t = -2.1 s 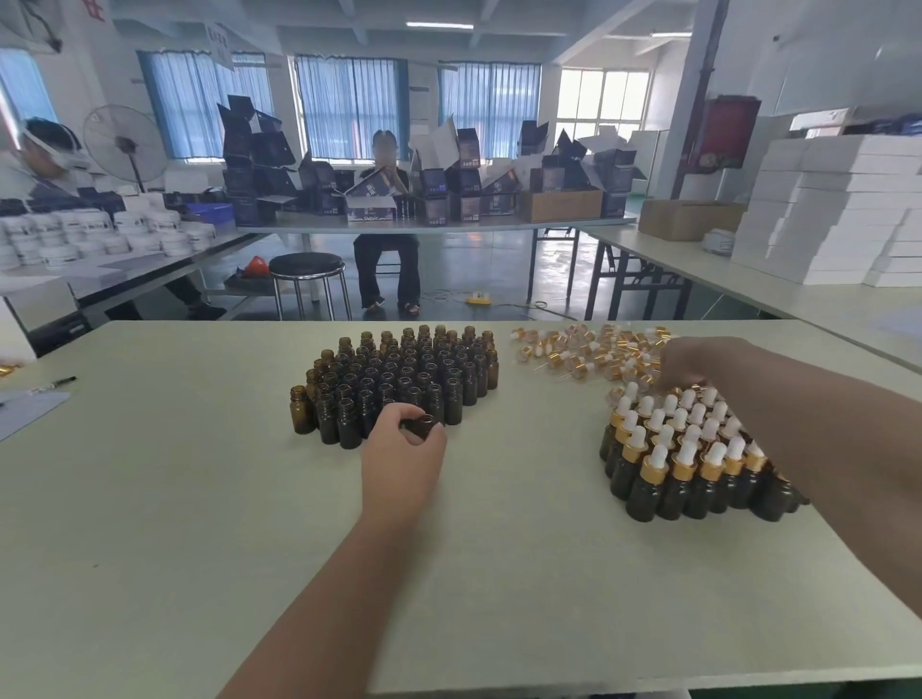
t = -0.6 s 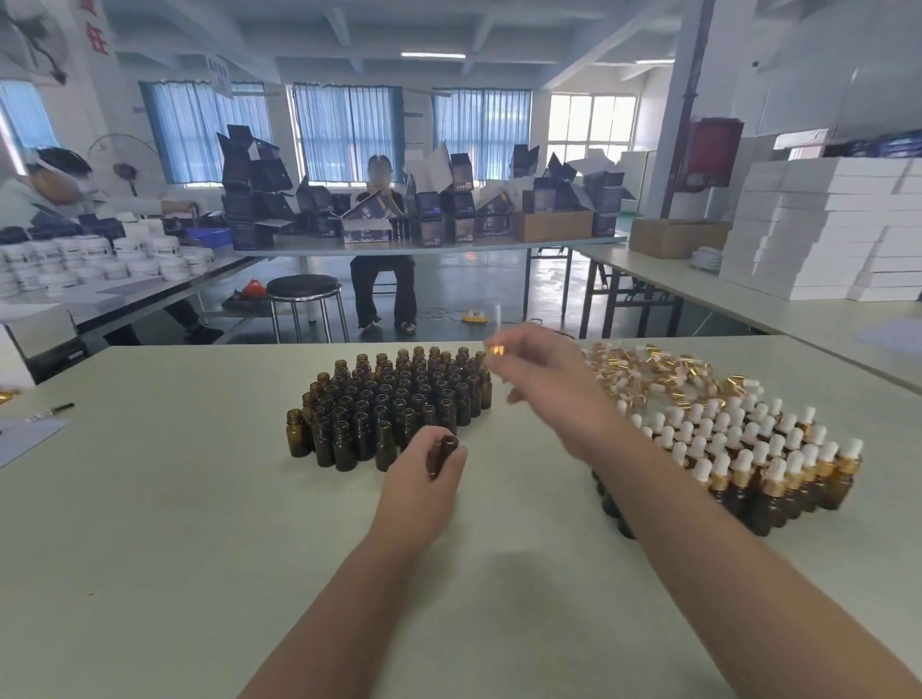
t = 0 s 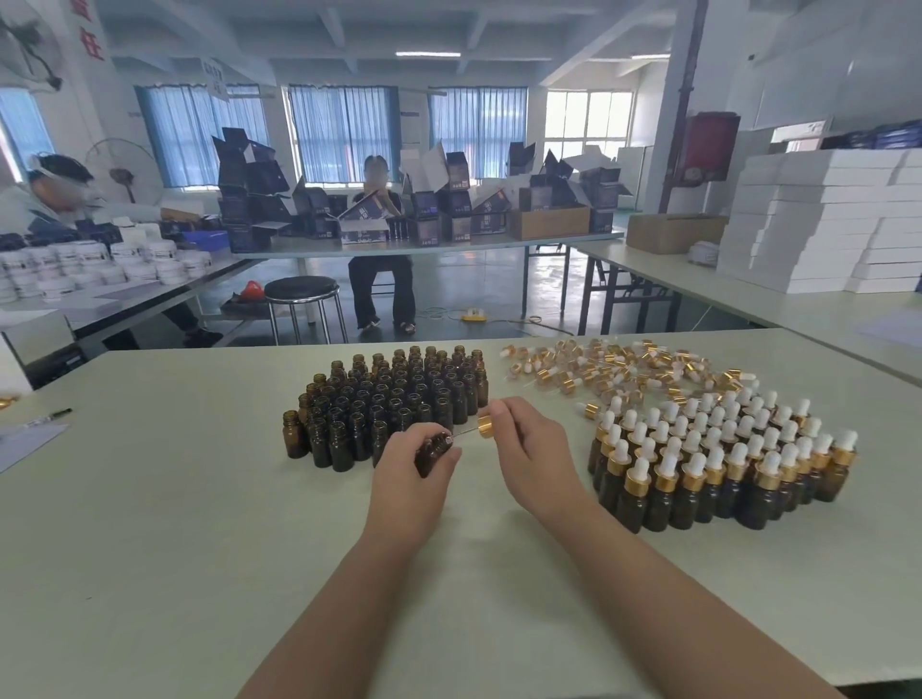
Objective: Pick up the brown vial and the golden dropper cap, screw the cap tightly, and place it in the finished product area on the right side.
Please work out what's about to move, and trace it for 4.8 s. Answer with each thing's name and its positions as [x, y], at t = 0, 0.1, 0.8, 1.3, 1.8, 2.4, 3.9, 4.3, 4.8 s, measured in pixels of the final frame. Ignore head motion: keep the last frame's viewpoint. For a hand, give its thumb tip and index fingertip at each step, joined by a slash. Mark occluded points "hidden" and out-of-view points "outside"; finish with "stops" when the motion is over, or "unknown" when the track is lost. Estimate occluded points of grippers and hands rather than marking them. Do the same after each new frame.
brown glass vial: [432, 450] [434, 451] [438, 460] [443, 465] [443, 466] [443, 466] [574, 437] [586, 441] [586, 441]
gold dropper cap with white bulb: [486, 425] [490, 425] [464, 445] [467, 454] [469, 454] [470, 456] [576, 409] [593, 413] [593, 413]
left hand: [456, 447]/[453, 433] [460, 449]/[458, 435] [469, 461]/[460, 442] [479, 467]/[470, 450] [479, 468]/[471, 453] [482, 470]/[472, 454] [468, 443]/[475, 456] [442, 439]/[452, 445] [406, 448]/[366, 411]
right hand: [491, 402]/[478, 421] [497, 402]/[481, 423] [474, 431]/[461, 427] [472, 428]/[480, 456] [481, 433]/[484, 452] [482, 417]/[493, 464] [568, 380]/[578, 390] [577, 378]/[599, 386] [561, 397]/[577, 390]

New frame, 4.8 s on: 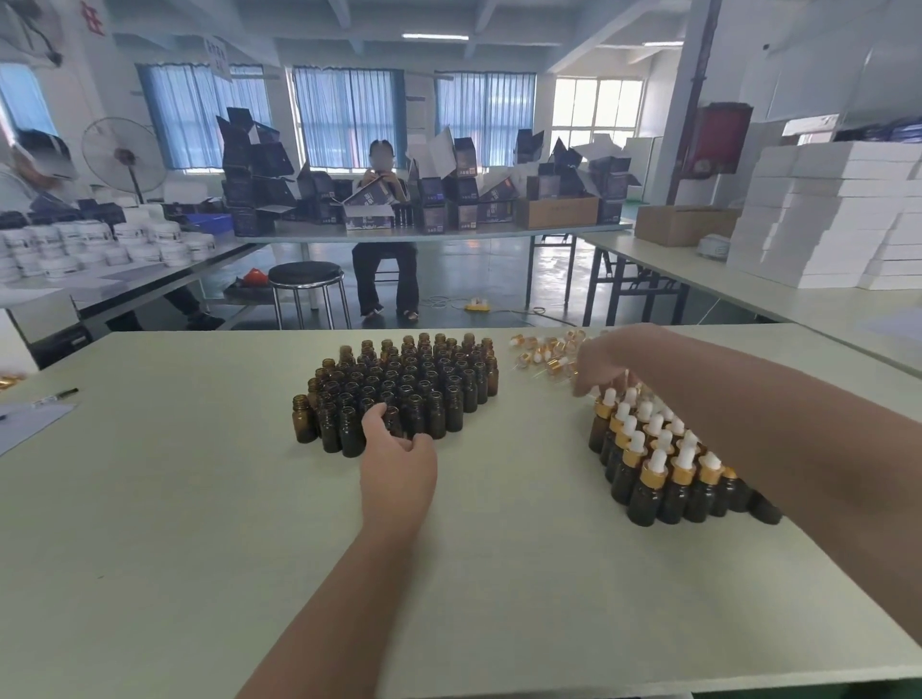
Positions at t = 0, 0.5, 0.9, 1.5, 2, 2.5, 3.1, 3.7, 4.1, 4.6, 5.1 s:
brown glass vial: [393, 424] [415, 427] [442, 436] [449, 438] [449, 437] [442, 443] [445, 447] [447, 449] [448, 453] [571, 433] [583, 447]
gold dropper cap with white bulb: hidden hidden [498, 306] [478, 376] [477, 396] [466, 422] [469, 431] [471, 435] [467, 441] [570, 407] [585, 423]
left hand: [417, 435]/[377, 397] [433, 423]/[403, 408] [451, 425]/[439, 417] [467, 433]/[466, 425] [469, 434]/[465, 420] [473, 440]/[468, 427] [479, 449]/[471, 433] [481, 453]/[474, 436] [478, 451]/[476, 440] [499, 456]/[484, 438] [458, 437]/[450, 414]
right hand: [573, 387]/[589, 381] [583, 386]/[587, 381] [495, 306]/[496, 302] [484, 362]/[480, 355] [485, 383]/[483, 380] [472, 406]/[474, 412] [481, 400]/[485, 428] [480, 402]/[500, 443] [464, 411]/[483, 428] [548, 384]/[570, 382] [571, 402]/[591, 399]

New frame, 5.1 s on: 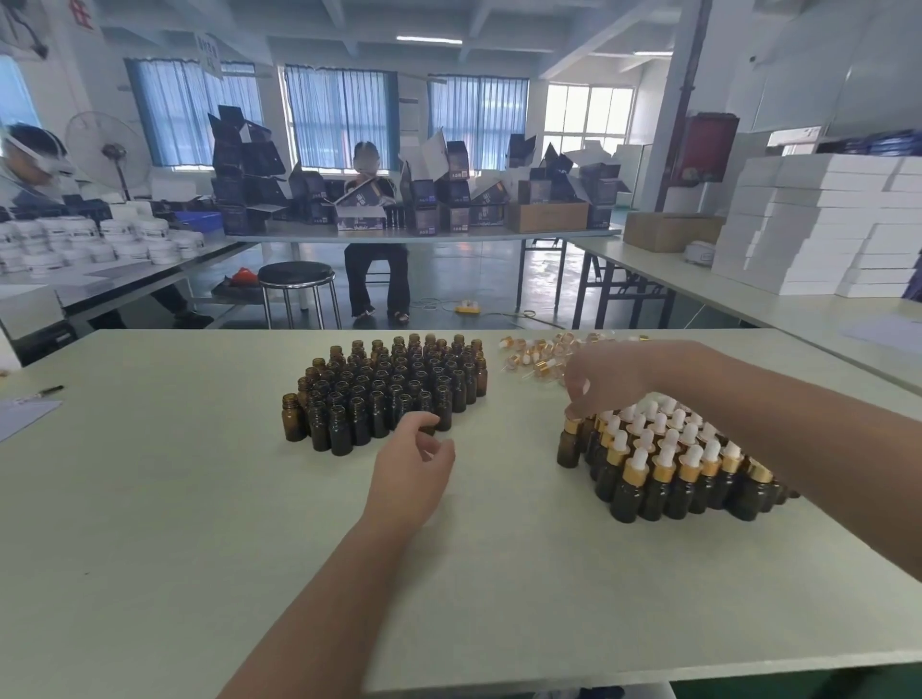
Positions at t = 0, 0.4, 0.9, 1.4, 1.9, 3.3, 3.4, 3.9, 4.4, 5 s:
brown glass vial: [405, 408] [405, 408] [405, 408] [406, 420] [410, 426] [429, 432] [428, 433] [435, 442] [442, 450] [444, 452]
gold dropper cap with white bulb: hidden hidden hidden hidden hidden [442, 414] [433, 414] [441, 421] [487, 386] [451, 425]
left hand: [447, 436]/[439, 414] [428, 439]/[395, 381] [428, 440]/[399, 381] [422, 427]/[406, 407] [422, 423]/[411, 411] [446, 405]/[463, 406] [444, 406]/[461, 415] [424, 401]/[439, 447] [414, 402]/[465, 432] [406, 398]/[457, 436]
right hand: [557, 402]/[577, 399] [609, 360]/[606, 358] [618, 395]/[624, 375] [626, 400]/[628, 386] [624, 377]/[627, 369] [473, 392]/[447, 375] [465, 398]/[440, 379] [433, 422]/[427, 426] [492, 374]/[489, 381] [457, 406]/[451, 418]

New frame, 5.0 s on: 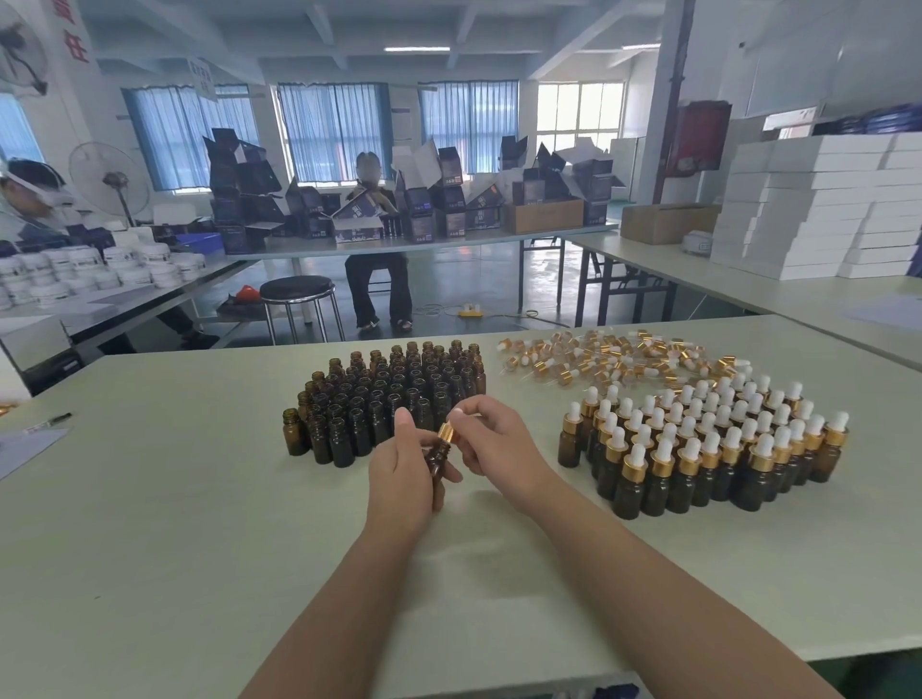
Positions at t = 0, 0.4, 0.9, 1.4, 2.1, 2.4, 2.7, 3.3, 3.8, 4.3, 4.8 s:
brown glass vial: [436, 458] [433, 460] [438, 466] [433, 462] [434, 463] [434, 464] [426, 465] [554, 467] [579, 461] stops
gold dropper cap with white bulb: [448, 431] [443, 443] [448, 452] [443, 446] [443, 449] [443, 449] [436, 447] [552, 442] [580, 436] stops
left hand: [401, 407]/[455, 441] [397, 406]/[440, 421] [407, 407]/[457, 428] [402, 407]/[449, 430] [403, 408]/[452, 433] [402, 408]/[449, 432] [385, 410]/[431, 429] [415, 407]/[464, 439] [414, 439]/[395, 394] [437, 425]/[411, 390] [443, 418]/[420, 411]
right hand: [453, 412]/[448, 424] [447, 423]/[444, 436] [440, 416]/[460, 456] [446, 420]/[449, 437] [443, 413]/[461, 445] [445, 424]/[445, 438] [439, 421]/[449, 437] [533, 423]/[545, 417] [572, 415]/[567, 409] [545, 405]/[543, 393] [496, 377]/[483, 388]

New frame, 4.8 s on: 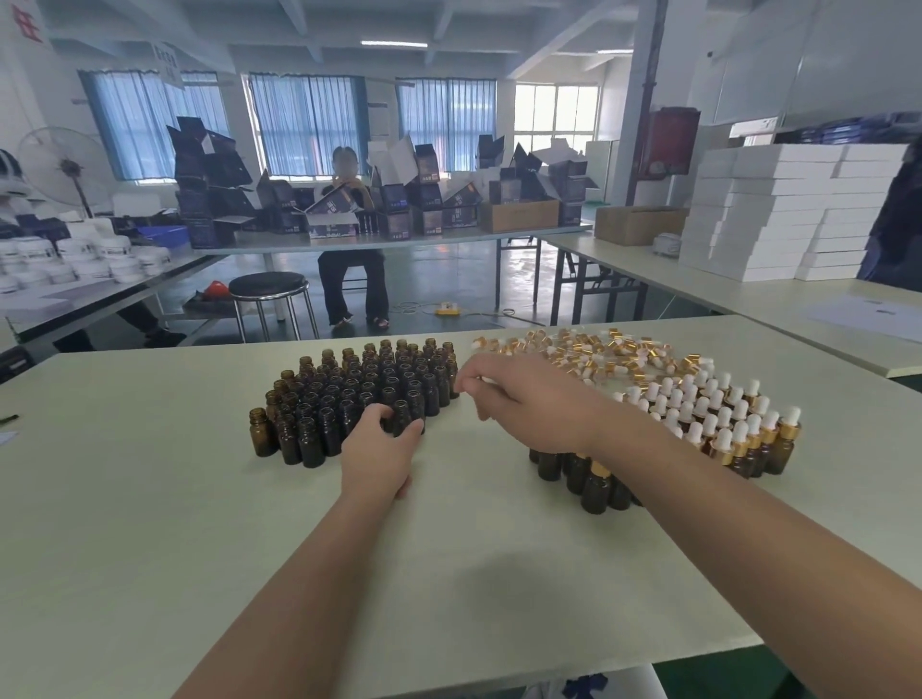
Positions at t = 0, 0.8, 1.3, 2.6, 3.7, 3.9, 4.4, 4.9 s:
brown glass vial: [401, 418] [412, 435] [422, 444] [406, 436] [412, 443] stops
gold dropper cap with white bulb: hidden [445, 396] [457, 396] [424, 421] stops
left hand: [416, 417]/[392, 410] [422, 438]/[426, 435] [432, 448]/[428, 454] [419, 432]/[417, 425] [431, 439]/[428, 431] [434, 441]/[431, 429] [433, 437]/[432, 432] [435, 439]/[435, 436]
right hand: [467, 376]/[454, 386] [461, 357]/[438, 367] [473, 364]/[451, 376] [428, 400]/[425, 409] [441, 409]/[442, 425] [435, 402]/[449, 435] [442, 409]/[444, 426] [422, 401]/[439, 412]

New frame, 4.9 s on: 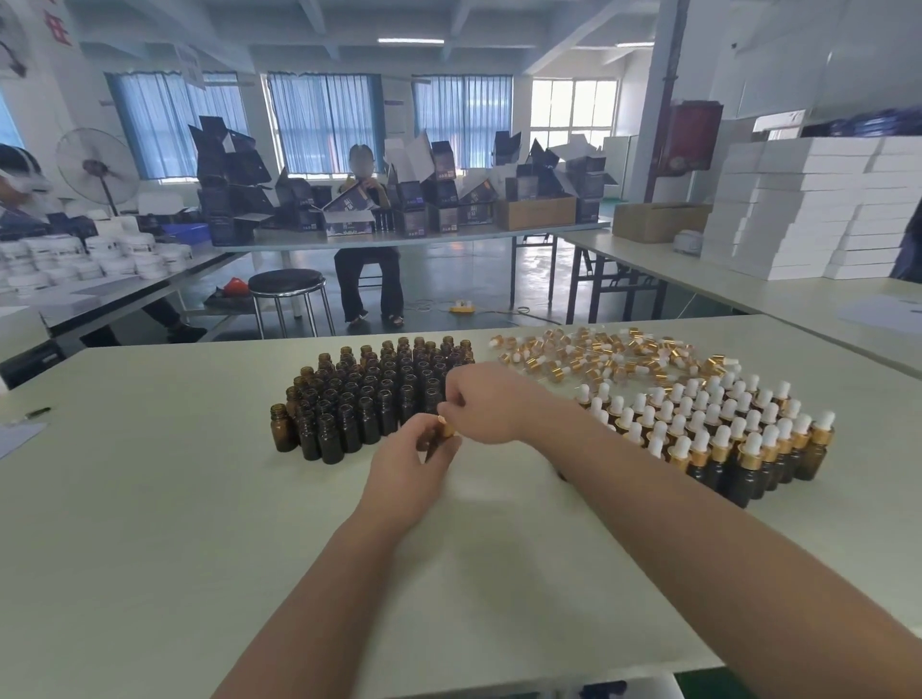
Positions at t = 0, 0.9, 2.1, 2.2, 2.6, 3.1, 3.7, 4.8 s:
brown glass vial: [435, 441] [566, 464] [574, 478] stops
gold dropper cap with white bulb: [445, 425] [569, 434] [579, 449] stops
brown glass vial: [330, 440] [330, 440] [329, 426] [331, 426] [344, 428] [412, 427] [424, 427] [429, 443]
gold dropper cap with white bulb: hidden hidden hidden hidden hidden [569, 346] [463, 377] [451, 430]
left hand: [453, 437]/[453, 434] [457, 434]/[459, 425] [352, 429]/[317, 411] [352, 429]/[318, 414] [357, 421]/[342, 418] [413, 406]/[409, 404] [442, 419]/[434, 412] [449, 443]/[450, 426]
right hand: [441, 399]/[458, 410] [552, 414]/[567, 414] [609, 371]/[611, 368] [602, 374]/[610, 370] [591, 390]/[595, 376] [557, 351]/[583, 364] [456, 380]/[455, 377] [457, 419]/[453, 422]

